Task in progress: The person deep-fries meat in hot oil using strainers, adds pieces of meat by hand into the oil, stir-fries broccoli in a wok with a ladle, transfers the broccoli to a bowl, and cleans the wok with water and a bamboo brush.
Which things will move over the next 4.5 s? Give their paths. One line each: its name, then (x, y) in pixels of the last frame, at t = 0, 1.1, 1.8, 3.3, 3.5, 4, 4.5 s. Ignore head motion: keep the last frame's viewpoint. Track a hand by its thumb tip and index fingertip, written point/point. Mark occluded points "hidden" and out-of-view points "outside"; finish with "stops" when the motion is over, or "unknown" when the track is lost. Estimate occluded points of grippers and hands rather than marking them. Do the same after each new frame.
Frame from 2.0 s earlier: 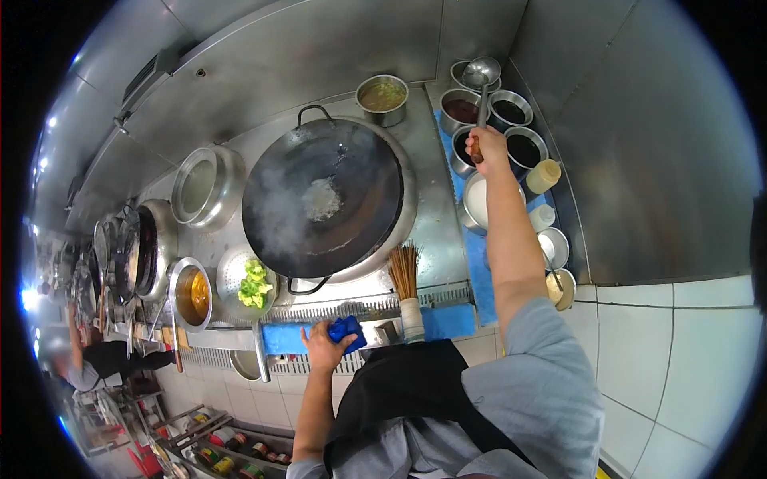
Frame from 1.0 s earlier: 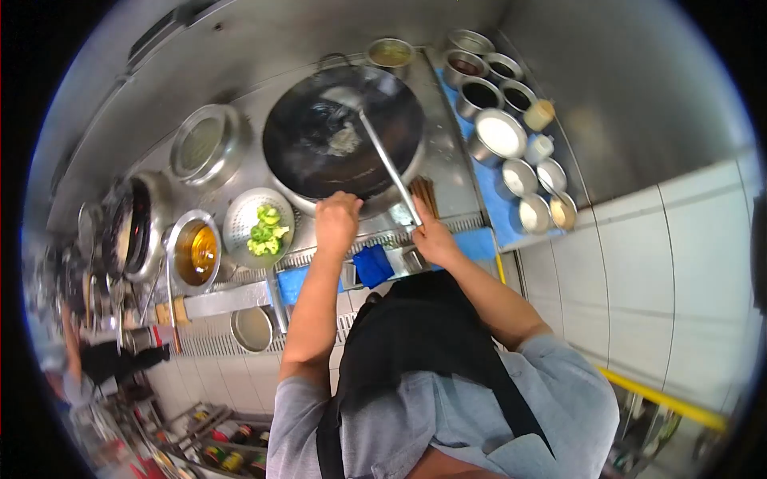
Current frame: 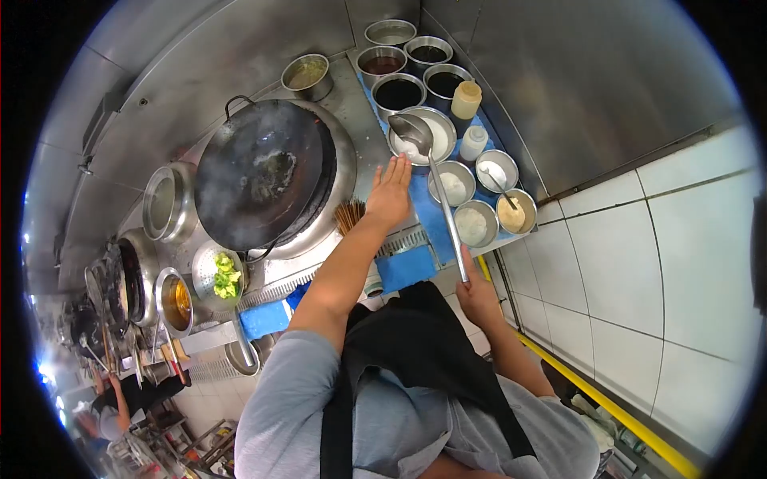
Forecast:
steel ladle with wooden handle: (439, 186) (412, 169) (265, 218) (289, 200) (274, 205) (244, 218) (203, 234)
perforated steel strainer: (221, 279) (221, 279) (222, 276) (218, 178) (198, 186) (225, 277) (218, 275)
broccoli florets: (225, 277) (225, 277) (225, 277) (230, 206) (228, 204) (230, 215) (256, 193)
left hand: (402, 195)/(407, 160) (353, 244)/(344, 218) (245, 348)/(237, 344) (222, 285)/(207, 277) (216, 297)/(202, 291) (244, 347)/(246, 347) (268, 318)/(255, 307)
right hand: (463, 284)/(468, 245) (454, 275)/(454, 232) (305, 273)/(303, 239) (331, 280)/(327, 242) (325, 278)/(318, 240) (311, 263)/(288, 234) (261, 303)/(244, 264)

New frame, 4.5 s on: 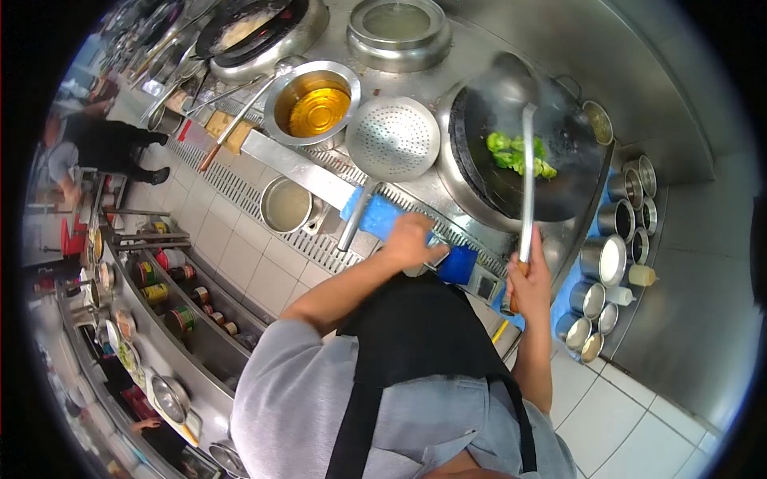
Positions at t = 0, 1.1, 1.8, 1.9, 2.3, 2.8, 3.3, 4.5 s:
steel ladle with wooden handle: (529, 156) (568, 186) (565, 256) (569, 226) (562, 248) (571, 223) (575, 205) (569, 245)
black two-handled wok: (530, 148) (530, 148) (535, 167) (533, 160) (524, 171) (517, 173) (525, 175) (539, 164)
folded blue cloth: (457, 265) (429, 248) (506, 244) (501, 228) (493, 250) (478, 255) (483, 257) (499, 220)
broccoli florets: (520, 154) (520, 154) (539, 184) (546, 160) (535, 144) (562, 125) (565, 125) (588, 195)
left hand: (438, 249)/(429, 225) (430, 222)/(440, 225) (514, 234)/(518, 233) (503, 231)/(506, 228) (500, 240)/(505, 241) (484, 243)/(484, 240) (495, 238)/(497, 236) (502, 208)/(506, 213)
right hand: (509, 266)/(531, 225) (538, 253)/(557, 222) (583, 348)/(588, 316) (575, 318)/(581, 286) (568, 363)/(582, 325) (559, 336)/(577, 302) (558, 309)/(577, 280) (551, 337)/(550, 298)

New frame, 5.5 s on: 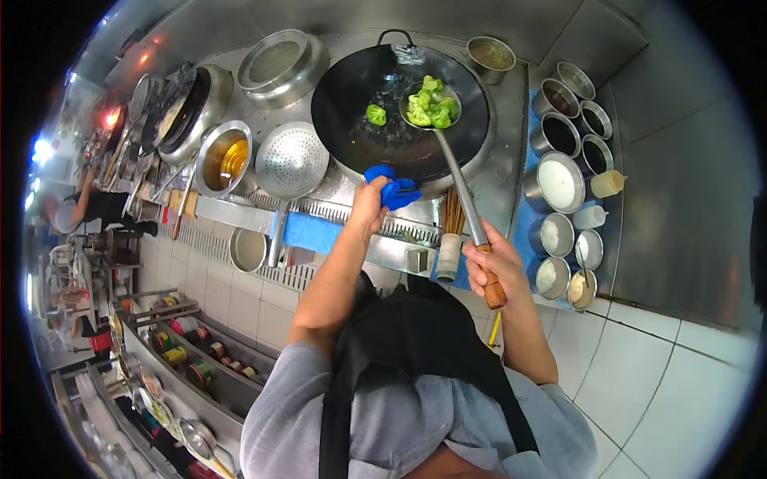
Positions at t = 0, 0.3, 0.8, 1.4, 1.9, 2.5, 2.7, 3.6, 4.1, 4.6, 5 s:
steel ladle with wooden handle: (452, 162) (460, 171) (428, 169) (278, 260) (207, 455) outside (219, 476) (400, 139) (284, 63) (279, 69) (353, 130)
black two-handled wok: (400, 114) (404, 124) (426, 127) (401, 103) stops
folded blue cloth: (393, 188) (386, 201) (383, 191) (339, 270) (282, 401) (288, 416) (276, 416) (276, 305) (313, 241) (314, 229) (313, 229)
broccoli florets: (430, 105) (433, 115) (374, 95) (236, 200) (190, 439) outside stops
left hand: (385, 184)/(388, 182) (384, 196)/(380, 189) (381, 180)/(385, 178) (311, 284)/(321, 270) (259, 427)/(261, 414) (266, 441)/(265, 430) (251, 438)/(251, 427) (250, 304)/(259, 296) (300, 228)/(293, 222) (305, 229)/(280, 213) (349, 288)/(350, 274)
right hand: (476, 255)/(472, 214) (478, 273)/(481, 225) (475, 265)/(456, 218) (372, 340)/(359, 278) (229, 458)/(217, 441) (246, 466)/(237, 473) (232, 466)/(223, 463) (416, 226)/(429, 187) (291, 87)/(292, 85) (298, 97)/(299, 94) (348, 179)/(355, 167)

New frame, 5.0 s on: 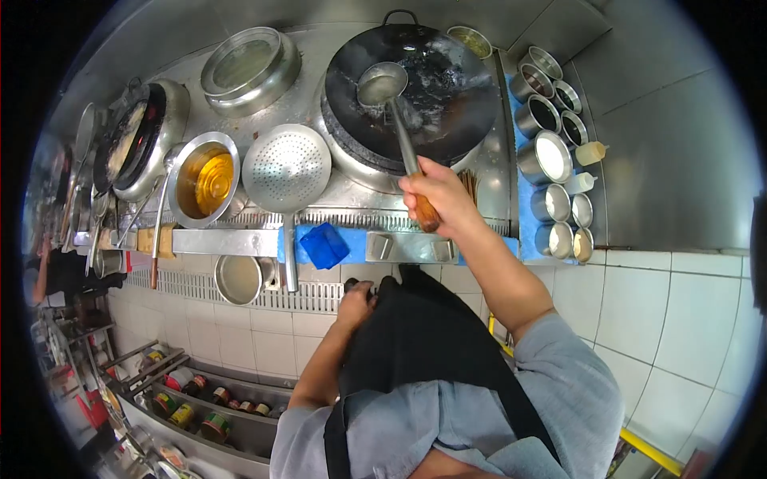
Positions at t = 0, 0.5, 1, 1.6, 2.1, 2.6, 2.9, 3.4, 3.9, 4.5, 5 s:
steel ladle with wooden handle: (400, 129) (500, 79) (505, 82) (266, 63) (267, 79) (393, 130) (472, 125) (501, 205) (506, 218) stops
folded blue cloth: (324, 245) (324, 245) (324, 245) (324, 245) (324, 245) (324, 245) (327, 244) (347, 233) (358, 244) (307, 243) (316, 231)
bamboo wok brush: (467, 189) (467, 189) (467, 189) (467, 189) (467, 189) (467, 189) (467, 189) (467, 189) (513, 153) (435, 117) (443, 83)
left hand: (376, 297)/(372, 282) (425, 280)/(421, 266) (401, 290)/(385, 278) (294, 286)/(289, 278) (267, 284)/(253, 270) (317, 254)/(292, 240) (333, 248)/(320, 240) (340, 227)/(352, 217) (357, 236)/(362, 223) (298, 234)/(305, 223) (309, 221)/(308, 207)
right hand: (405, 183)/(404, 169) (528, 157)/(525, 122) (535, 152)/(531, 121) (265, 100)/(268, 92) (262, 91)/(255, 94) (390, 196)/(388, 169) (486, 229)/(498, 194) (509, 268)/(523, 245) (519, 206)/(527, 171) (462, 137)/(456, 114) (454, 116)/(455, 93)

